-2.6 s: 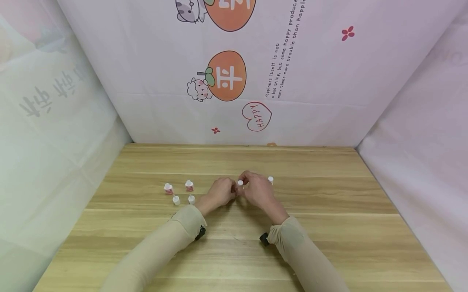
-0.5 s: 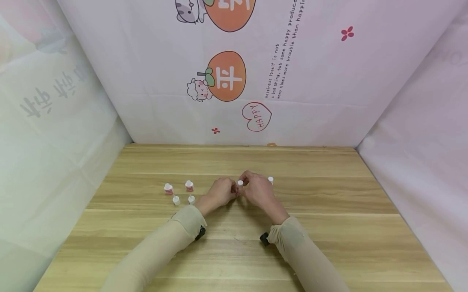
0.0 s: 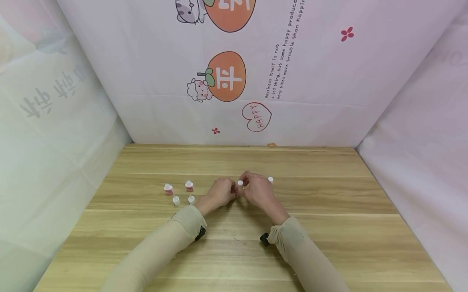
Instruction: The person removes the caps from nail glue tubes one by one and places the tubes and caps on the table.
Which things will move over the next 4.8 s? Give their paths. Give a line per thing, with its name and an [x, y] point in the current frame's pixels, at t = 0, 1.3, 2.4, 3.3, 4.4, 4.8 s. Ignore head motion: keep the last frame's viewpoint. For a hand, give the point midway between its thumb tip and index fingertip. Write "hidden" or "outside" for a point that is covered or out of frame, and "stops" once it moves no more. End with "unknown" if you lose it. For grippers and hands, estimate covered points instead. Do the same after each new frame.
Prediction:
white nail glue cap: [241, 183] [240, 184] [240, 183] [241, 184] [248, 172] [249, 171]
right hand: [243, 186] [244, 185] [243, 185] [244, 185] [250, 171] [250, 171]

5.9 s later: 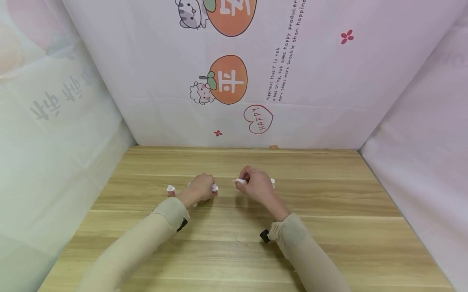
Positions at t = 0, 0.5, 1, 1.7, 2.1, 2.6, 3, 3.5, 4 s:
white nail glue cap: [242, 182] [236, 184] [229, 183] [222, 182] stops
left hand: [217, 193] [213, 192] [212, 194] [210, 192] [208, 190] [209, 189] [211, 188] [215, 187] [224, 188]
right hand: [244, 181] [237, 183] [232, 183] [226, 181] [226, 181] [228, 180] [233, 182] [239, 184] [244, 184]

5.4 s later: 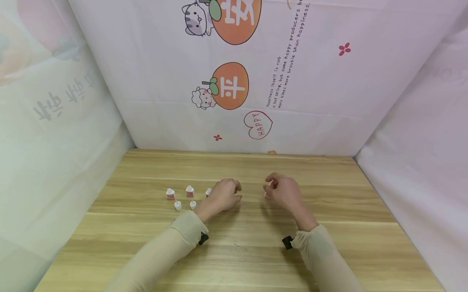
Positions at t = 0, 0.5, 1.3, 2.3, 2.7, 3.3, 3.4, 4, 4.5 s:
pink nail glue tube with white cap: [268, 192] [268, 192] [267, 191] [250, 195] [245, 195] stops
right hand: [270, 184] [275, 183] [271, 188] [253, 192] [248, 194] stops

